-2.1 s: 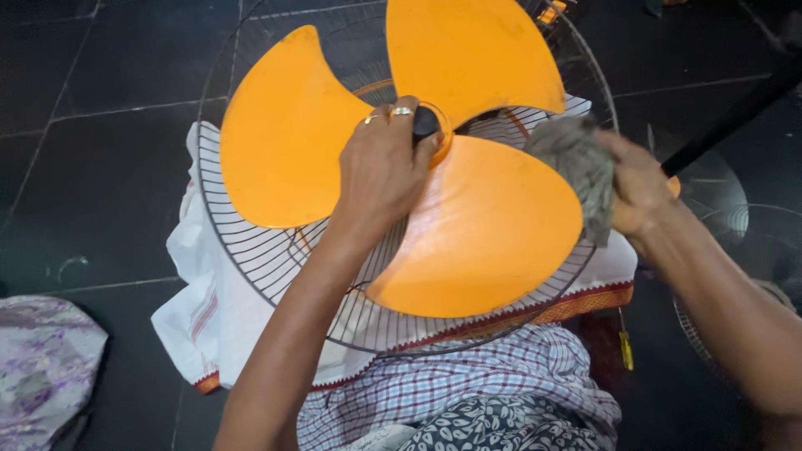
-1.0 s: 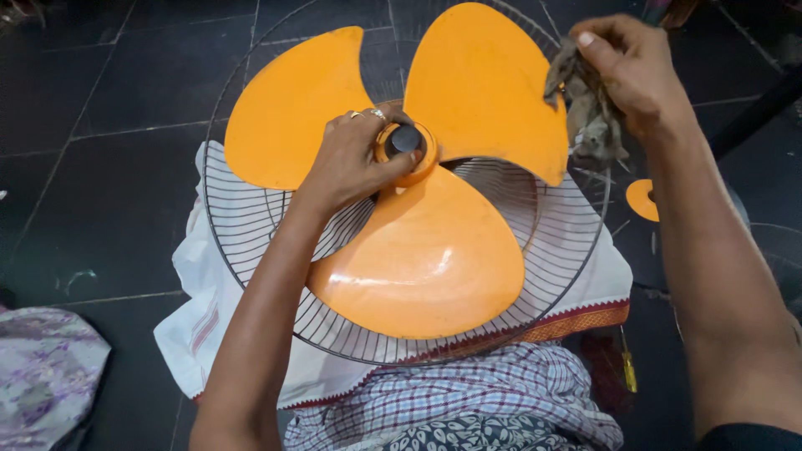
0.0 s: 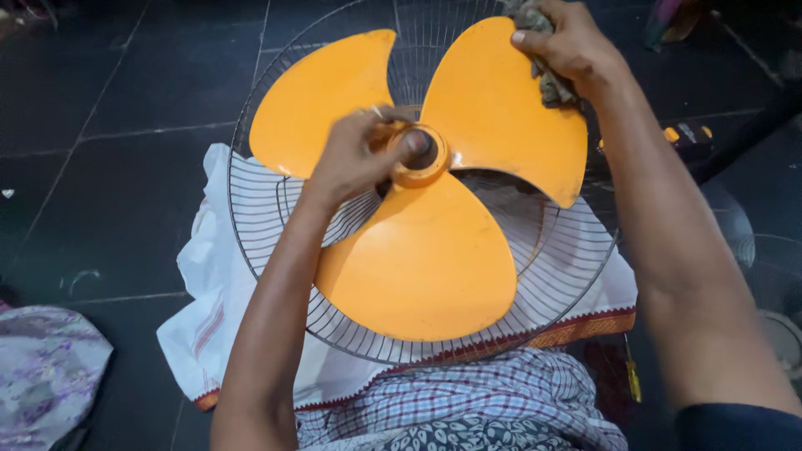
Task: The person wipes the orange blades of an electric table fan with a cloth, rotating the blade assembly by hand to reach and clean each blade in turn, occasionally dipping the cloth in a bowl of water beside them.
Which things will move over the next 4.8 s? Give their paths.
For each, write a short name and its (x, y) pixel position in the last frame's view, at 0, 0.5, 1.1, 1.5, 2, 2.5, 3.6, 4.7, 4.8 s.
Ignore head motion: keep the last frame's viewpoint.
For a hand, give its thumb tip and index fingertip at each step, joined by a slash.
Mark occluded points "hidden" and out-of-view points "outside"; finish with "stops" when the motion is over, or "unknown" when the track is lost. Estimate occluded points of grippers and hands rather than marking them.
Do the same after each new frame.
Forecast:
grey cleaning cloth: (546, 53) (552, 61) (563, 62) (567, 69) (546, 57) (548, 72) (560, 107) hidden hidden
orange three-blade fan propeller: (417, 152) (411, 148) (404, 145) (417, 161) (409, 167) (417, 199) (418, 235) stops
fan head with black wire guard: (426, 165) (424, 164) (421, 162) (423, 172) (420, 177) (425, 191) (425, 192) (419, 202) (418, 199)
left hand: (420, 141)/(410, 121) (247, 93)/(237, 90) (279, 109)/(241, 92) (366, 62)/(358, 38) (450, 62)/(437, 41) (440, 81)/(433, 57) (437, 125)/(435, 102) (396, 129)/(388, 106) (392, 128)/(384, 106)
right hand: (513, 39)/(519, 19) (518, 39)/(521, 24) (528, 42)/(528, 43) (533, 50)/(533, 46) (499, 31)/(498, 32) (497, 42)/(502, 45) (506, 95)/(514, 99) (653, 180)/(621, 178) (628, 182)/(599, 186)

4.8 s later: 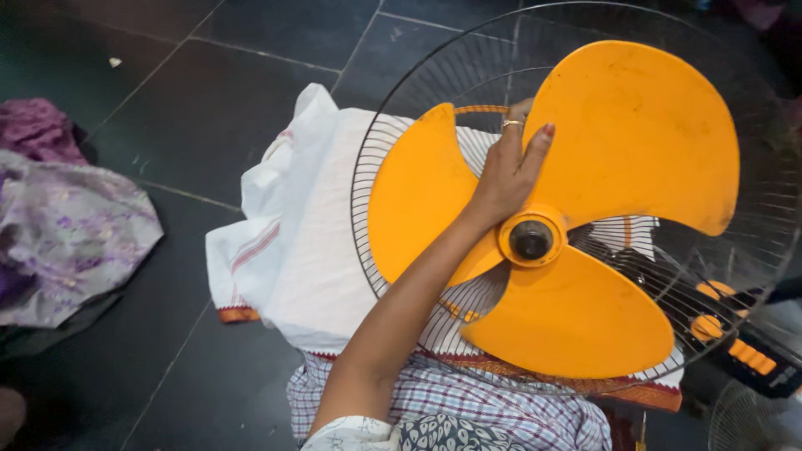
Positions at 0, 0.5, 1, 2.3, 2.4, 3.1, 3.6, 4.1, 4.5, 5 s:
grey cleaning cloth: hidden (682, 265) hidden outside outside hidden hidden hidden hidden hidden
fan head with black wire guard: (564, 207) (564, 201) (577, 199) (557, 185) (566, 189) (579, 195) (580, 196) (579, 197) (585, 196) (579, 192)
left hand: (545, 129)/(541, 105) (525, 128)/(519, 109) (522, 131)/(515, 107) (519, 118)/(512, 95) (532, 118)/(526, 97) (530, 127)/(528, 104) (535, 129)/(530, 105) (535, 130)/(532, 112) (534, 128)/(529, 106) (529, 124)/(523, 101)
right hand: (792, 264)/(743, 256) (739, 243)/(687, 255) outside outside outside (671, 425)/(664, 424) (667, 426)/(664, 425) (668, 428)/(665, 426) (675, 435)/(672, 431) (671, 439)/(670, 435)

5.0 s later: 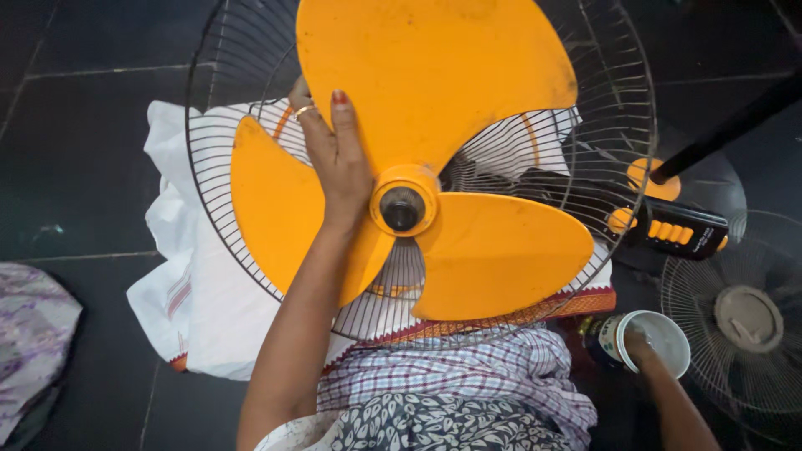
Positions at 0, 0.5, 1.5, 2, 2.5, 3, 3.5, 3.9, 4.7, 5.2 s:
grey cleaning cloth: hidden (652, 346) (642, 341) (680, 346) (601, 95) (361, 66) outside (370, 138) (416, 148) (551, 88)
orange three-blade fan propeller: (402, 205) (410, 200) (409, 206) (412, 207) (415, 218) (417, 213) (416, 215) (416, 214) (409, 213) (409, 215)
fan head with black wire guard: (420, 150) (420, 144) (423, 149) (427, 151) (430, 162) (435, 162) (435, 161) (439, 161) (425, 161) (424, 162)
left hand: (339, 96)/(327, 72) (345, 92)/(331, 63) (349, 99)/(339, 71) (353, 99)/(342, 71) (339, 75)/(316, 34) (364, 113)/(348, 62) (369, 117)/(356, 65) (336, 146)/(341, 83) (358, 100)/(370, 71) (351, 109)/(357, 78)
right hand: (609, 329)/(608, 325) (631, 315)/(630, 314) (645, 310)/(654, 317) (680, 341)/(675, 314) (608, 130)/(634, 83) (389, 107)/(363, 61) (445, 25)/outside (401, 171)/(369, 150) (435, 181)/(425, 148) (549, 120)/(543, 91)

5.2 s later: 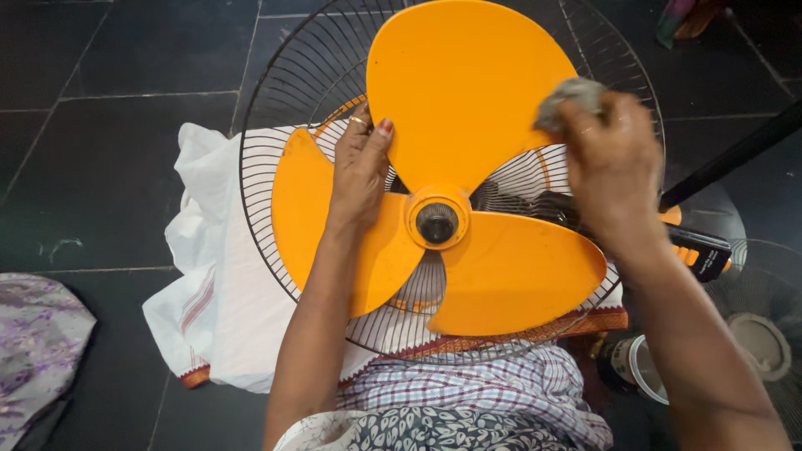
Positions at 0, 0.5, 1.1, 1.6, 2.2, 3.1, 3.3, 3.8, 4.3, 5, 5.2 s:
grey cleaning cloth: (571, 106) (485, 186) (403, 197) (441, 195) (479, 229) (495, 235) (525, 191) (500, 246) (534, 161) (490, 254) (486, 225)
left hand: (387, 123)/(392, 95) (388, 124)/(396, 97) (390, 124)/(397, 97) (390, 124)/(396, 97) (386, 130)/(391, 104) (385, 160)/(377, 131) (385, 176)/(377, 149) (386, 177)/(379, 153) (383, 183)/(375, 158) (381, 184)/(377, 160) (376, 194)/(377, 176)
right hand: (570, 136)/(564, 110) (509, 218)/(475, 199) (420, 235)/(398, 210) (463, 226)/(427, 209) (482, 269)/(465, 236) (491, 262)/(483, 232) (530, 221)/(521, 185) (493, 282)/(487, 255) (542, 199)/(526, 166) (514, 291)/(491, 266) (495, 267)/(485, 239)

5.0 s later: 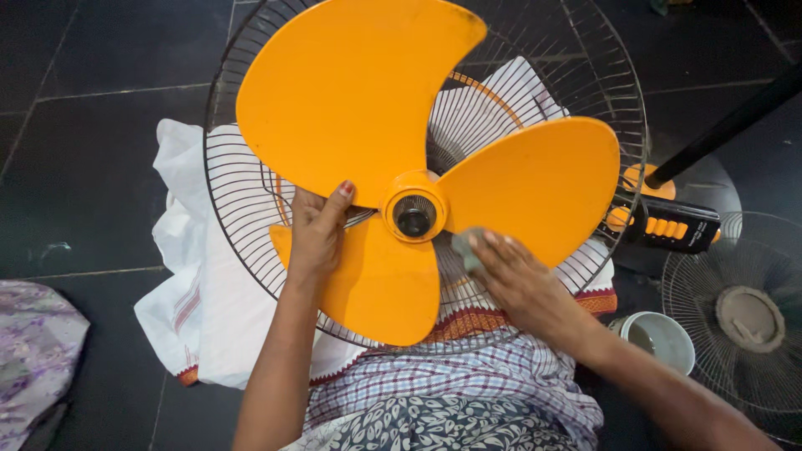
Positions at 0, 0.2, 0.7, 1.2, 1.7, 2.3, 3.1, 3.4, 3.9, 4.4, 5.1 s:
grey cleaning cloth: (470, 248) (462, 220) (663, 211) (603, 240) (593, 220) (595, 191) outside outside outside (331, 85) (513, 129)
orange three-blade fan propeller: (414, 213) (413, 213) (414, 217) (411, 213) (418, 158) (431, 163) (444, 154) (435, 153) (441, 149) stops
fan head with black wire guard: (426, 163) (430, 164) (435, 169) (431, 164) (436, 134) (441, 123) (444, 118) (439, 116) (440, 114) (443, 114) (429, 110)
left hand: (350, 184)/(345, 159) (347, 195)/(347, 175) (222, 207)/(197, 190) (243, 224)/(246, 216) (239, 188)/(240, 186) (263, 201)/(262, 199) (260, 96)/(210, 54) (287, 99)/(234, 42) (294, 112)/(234, 39) (273, 111)/(229, 42) (418, 176)/(403, 125)
right hand: (496, 285)/(472, 261) (473, 263)/(461, 236) (666, 223)/(662, 203) (624, 203)/(604, 200) (599, 162)/(597, 165) (608, 135)/(599, 137) outside (388, 36)/outside (360, 46)/(331, 1) (355, 133)/(324, 94) (504, 186)/(508, 141)

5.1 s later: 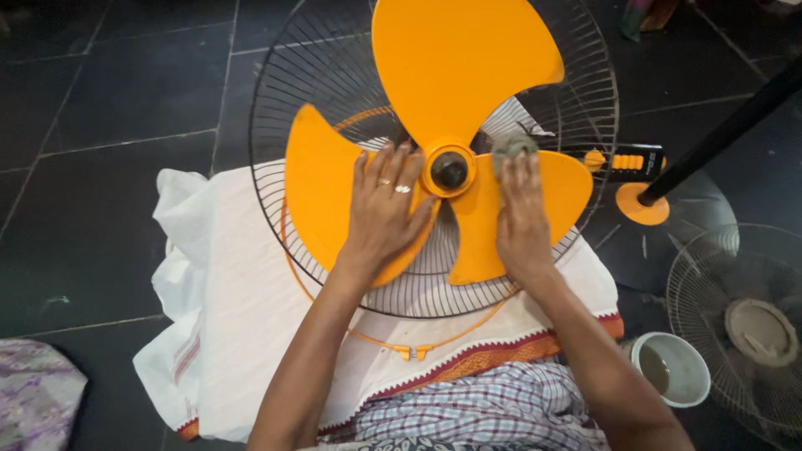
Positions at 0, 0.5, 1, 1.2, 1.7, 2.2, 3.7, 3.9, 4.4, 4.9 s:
grey cleaning cloth: (513, 150) (476, 216) (535, 173) (529, 119) (495, 213) (571, 99) (544, 178) (562, 173) (553, 223) (488, 172)
left hand: (427, 197)/(412, 151) (459, 192)/(439, 138) (454, 192)/(432, 135) (456, 191)/(433, 134) (456, 190)/(433, 134) (457, 187)/(428, 136) (456, 184)/(416, 140) (456, 183)/(416, 140) (454, 184)/(415, 141) (457, 189)/(414, 143)
right hand: (508, 203)/(508, 161) (504, 234)/(483, 205) (553, 183)/(545, 159) (527, 147)/(536, 110) (507, 239)/(487, 209) (581, 131)/(578, 90) (549, 196)/(542, 172) (570, 191)/(560, 167) (577, 216)/(556, 197) (503, 167)/(494, 141)

